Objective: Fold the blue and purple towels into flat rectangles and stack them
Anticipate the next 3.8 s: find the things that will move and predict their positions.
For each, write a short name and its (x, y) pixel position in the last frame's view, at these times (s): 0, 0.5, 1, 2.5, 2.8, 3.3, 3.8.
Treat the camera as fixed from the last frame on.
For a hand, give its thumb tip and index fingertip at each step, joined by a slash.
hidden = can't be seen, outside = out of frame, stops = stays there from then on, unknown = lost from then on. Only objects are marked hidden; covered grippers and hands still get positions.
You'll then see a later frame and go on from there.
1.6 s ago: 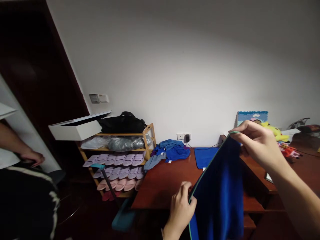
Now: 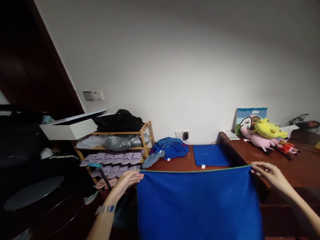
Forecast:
blue towel with green trim: (199, 210) (188, 162) (186, 186) stops
left hand: (138, 170)/(140, 172) (129, 167)/(133, 165) (145, 200)/(144, 202) (163, 167)/(163, 164) stops

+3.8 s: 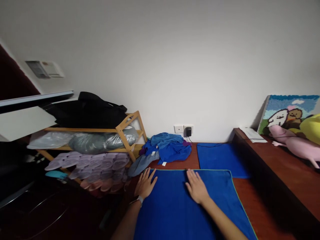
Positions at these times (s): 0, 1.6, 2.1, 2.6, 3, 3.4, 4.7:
right hand: (189, 183)/(189, 171) (232, 176)/(229, 172) (232, 177)/(230, 172) (229, 178)/(226, 173) (179, 201)/(181, 187) (229, 200)/(230, 189) outside/(188, 230)

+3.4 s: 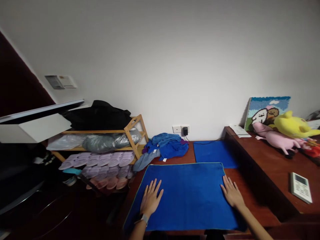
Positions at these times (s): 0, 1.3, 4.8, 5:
blue towel with green trim: (185, 195) (185, 195) (165, 200) (160, 201)
left hand: (162, 190)/(161, 180) (158, 235)/(163, 207) unknown
right hand: (219, 186)/(221, 177) (187, 236)/(185, 207) (145, 169)/(147, 167) (153, 161)/(154, 161)

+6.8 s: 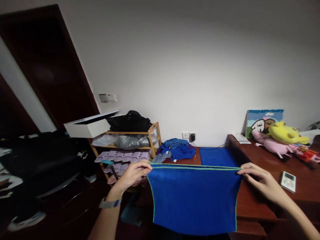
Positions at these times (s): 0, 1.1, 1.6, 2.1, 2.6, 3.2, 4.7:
blue towel with green trim: (194, 199) (180, 187) (179, 186) (184, 189) (186, 189) (183, 184) (183, 184)
left hand: (151, 170)/(151, 171) (167, 172)/(169, 170) (171, 197)/(168, 190) (179, 190)/(178, 181) (184, 185)/(184, 177) (184, 176)/(183, 169) (176, 169)/(174, 164)
right hand: (245, 175)/(239, 175) (195, 171)/(194, 168) (191, 183)/(190, 176) (198, 182)/(201, 175) (197, 176)/(200, 171) (198, 176)/(201, 170) (194, 170)/(197, 164)

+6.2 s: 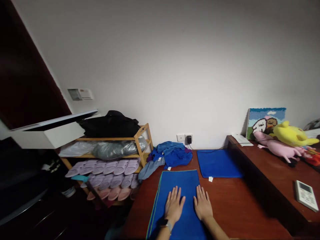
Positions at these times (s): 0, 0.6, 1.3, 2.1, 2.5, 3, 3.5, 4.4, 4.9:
left hand: (183, 199)/(180, 188) (175, 202)/(171, 190) (162, 214)/(158, 202) (160, 218)/(157, 206) (171, 186)/(169, 179) (172, 177)/(170, 171) (182, 218)/(181, 203) (156, 231)/(154, 216) (187, 214)/(185, 199)
right hand: (194, 197)/(197, 188) (195, 208)/(198, 196) (196, 208)/(198, 196) (197, 218)/(199, 205) (190, 184)/(193, 177) (190, 177)/(193, 170) (195, 220)/(196, 207) (199, 230)/(199, 214) (194, 215)/(196, 203)

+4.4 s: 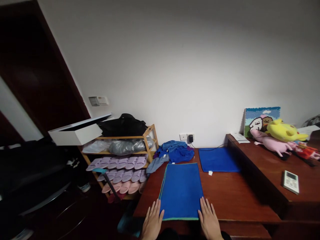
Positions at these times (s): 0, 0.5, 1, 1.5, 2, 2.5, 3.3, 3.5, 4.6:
left hand: (163, 212)/(160, 201) (188, 198)/(187, 188) (171, 211)/(167, 200) (188, 198)/(185, 188) (170, 211)/(166, 200) (189, 196)/(186, 186) (181, 185)/(178, 177) (174, 188)/(169, 181) (172, 172)/(171, 166)
right hand: (198, 211)/(199, 200) (195, 200)/(196, 191) (195, 204)/(197, 194) (194, 201)/(197, 191) (195, 207)/(198, 196) (193, 197)/(196, 188) (193, 186)/(195, 179) (193, 188)/(196, 180) (190, 179)/(193, 172)

